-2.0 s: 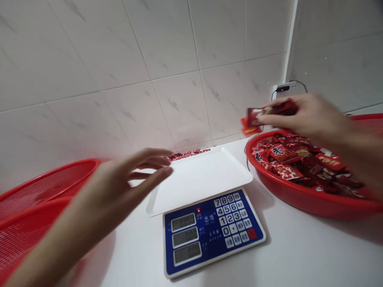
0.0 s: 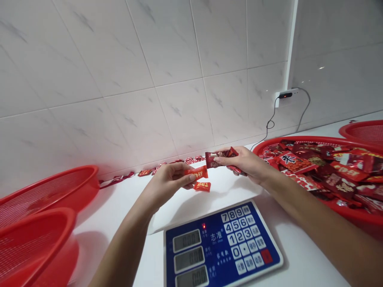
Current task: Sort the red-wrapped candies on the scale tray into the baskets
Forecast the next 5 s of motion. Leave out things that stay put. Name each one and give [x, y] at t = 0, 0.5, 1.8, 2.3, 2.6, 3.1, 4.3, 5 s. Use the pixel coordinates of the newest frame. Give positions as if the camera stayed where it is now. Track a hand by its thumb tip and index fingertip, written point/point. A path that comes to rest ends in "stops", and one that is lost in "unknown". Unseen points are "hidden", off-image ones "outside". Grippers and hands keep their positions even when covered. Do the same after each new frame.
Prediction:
small red candy with yellow lettering: [202, 187] [202, 187] [202, 187] [202, 187] hidden hidden [204, 188] [211, 184]
orange-red candy with pale lettering: [197, 173] [192, 164] [190, 159] [186, 168] [199, 170] [198, 188] hidden [187, 195]
maroon candy with cream print: [215, 159] [212, 162] [210, 167] [209, 172] [203, 187] [212, 208] [222, 175] [229, 192]
dark red and black candy: [231, 153] [229, 155] [227, 159] [226, 162] [223, 166] [225, 174] [232, 161] [240, 169]
dark red candy with white markings: hidden hidden [238, 176] [237, 179] [234, 184] [243, 196] [243, 181] hidden
left hand: [202, 176]/[197, 176] [198, 165]/[198, 159] [194, 162]/[192, 165] [196, 167]/[191, 167] [194, 171]/[191, 181] [187, 175]/[189, 191] [199, 186]/[208, 185] [198, 182]/[196, 176]
right hand: [212, 160]/[210, 159] [210, 161]/[206, 163] [213, 166]/[212, 168] [213, 169]/[206, 165] [205, 172]/[214, 184] [204, 191]/[211, 193] [219, 171]/[214, 168] [224, 189]/[213, 181]

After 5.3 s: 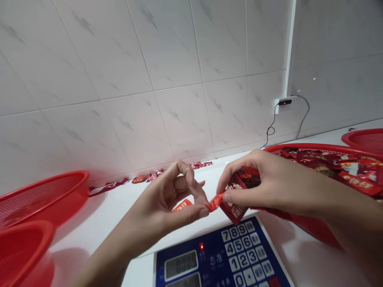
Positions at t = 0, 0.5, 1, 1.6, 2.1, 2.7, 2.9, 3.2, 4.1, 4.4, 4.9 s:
small red candy with yellow lettering: [215, 203] [215, 204] [214, 204] [205, 187] [200, 188] [194, 190] stops
maroon candy with cream print: [235, 203] [239, 208] [242, 212] [231, 194] [207, 190] [207, 194] [206, 199] stops
dark red and black candy: [248, 177] [251, 178] [250, 175] [243, 168] [228, 172] [228, 176] [233, 166] [218, 184] [204, 184] [205, 185] [189, 184]
dark red candy with white markings: hidden hidden hidden [264, 196] [240, 195] [238, 195] [241, 186] [239, 212] [244, 198] [243, 198] [241, 183]
left hand: [211, 207]/[192, 194] [212, 202]/[186, 190] [208, 196]/[181, 195] [199, 182]/[184, 186] [212, 186]/[208, 195] [194, 189]/[205, 192] [187, 188]/[200, 189] [225, 194]/[229, 183] [217, 190]/[208, 192] [217, 190]/[208, 193] [191, 186]/[189, 183]
right hand: [228, 203]/[219, 206] [230, 201]/[224, 207] [229, 203]/[226, 205] [223, 185]/[221, 189] [209, 180]/[207, 184] [214, 184]/[213, 175] [213, 170]/[214, 169] [203, 193]/[193, 181] [205, 184]/[212, 192] [207, 186]/[213, 193] [214, 157]/[216, 168]

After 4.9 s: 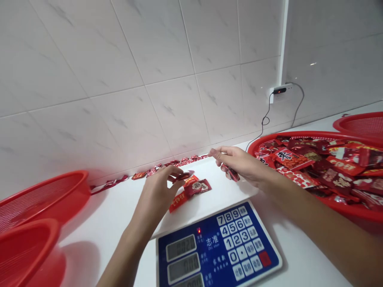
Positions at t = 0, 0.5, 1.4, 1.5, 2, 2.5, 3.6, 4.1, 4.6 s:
dark red and black candy: [184, 176] hidden hidden hidden [190, 184] stops
dark red candy with white markings: [232, 173] [212, 175] [201, 174] [206, 181] [206, 185] stops
red candy with black and white character: hidden hidden hidden hidden hidden hidden [216, 177] [194, 171] [174, 168]
shiny red candy with gold print: hidden hidden hidden hidden hidden [309, 141] [229, 178] [227, 184] [218, 170]
left hand: [186, 178]/[184, 175] [213, 183]/[212, 179] [196, 178]/[200, 178] [192, 179]/[198, 181] [175, 164]/[176, 163] [181, 165]/[182, 165] [185, 167]/[188, 171] [193, 172]/[188, 182] [169, 166]/[166, 166]
right hand: [206, 150]/[209, 160] [197, 151]/[198, 164] [206, 172]/[206, 169] [213, 181]/[210, 175] unknown

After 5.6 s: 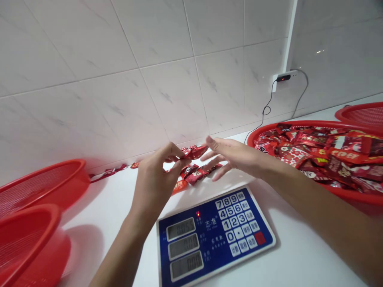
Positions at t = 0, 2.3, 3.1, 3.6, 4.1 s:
maroon candy with cream print: [195, 177] [195, 177] [195, 177] [210, 168] [179, 149]
dark red and black candy: [189, 171] [189, 171] [189, 171] [204, 168] [171, 148]
dark red candy with white markings: [208, 169] [208, 169] [208, 169] [218, 167] [188, 145]
red candy with black and white character: hidden [172, 173] hidden hidden [170, 162]
shiny red candy with gold print: [194, 152] [205, 161] [205, 161] [209, 163] [180, 142]
left hand: [186, 159]/[184, 163] [169, 153]/[167, 158] [214, 166]/[203, 156] [217, 172]/[215, 162] [193, 152]/[191, 144]

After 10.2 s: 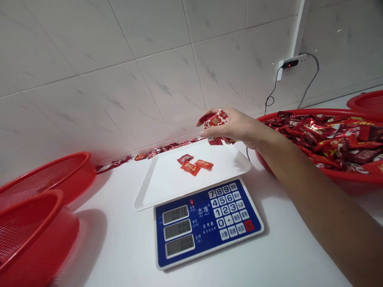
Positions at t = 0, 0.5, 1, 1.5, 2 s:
bunch of red and white patterned candies: [217, 125] [201, 138] [199, 144] [212, 129] [202, 140]
red candy with white label: [215, 141] [187, 144] [177, 149] [191, 159] [191, 159]
right hand: [198, 137]/[198, 127] [187, 153]/[184, 143] [190, 162]/[182, 151] [190, 140]/[192, 130] [171, 137]/[198, 151]

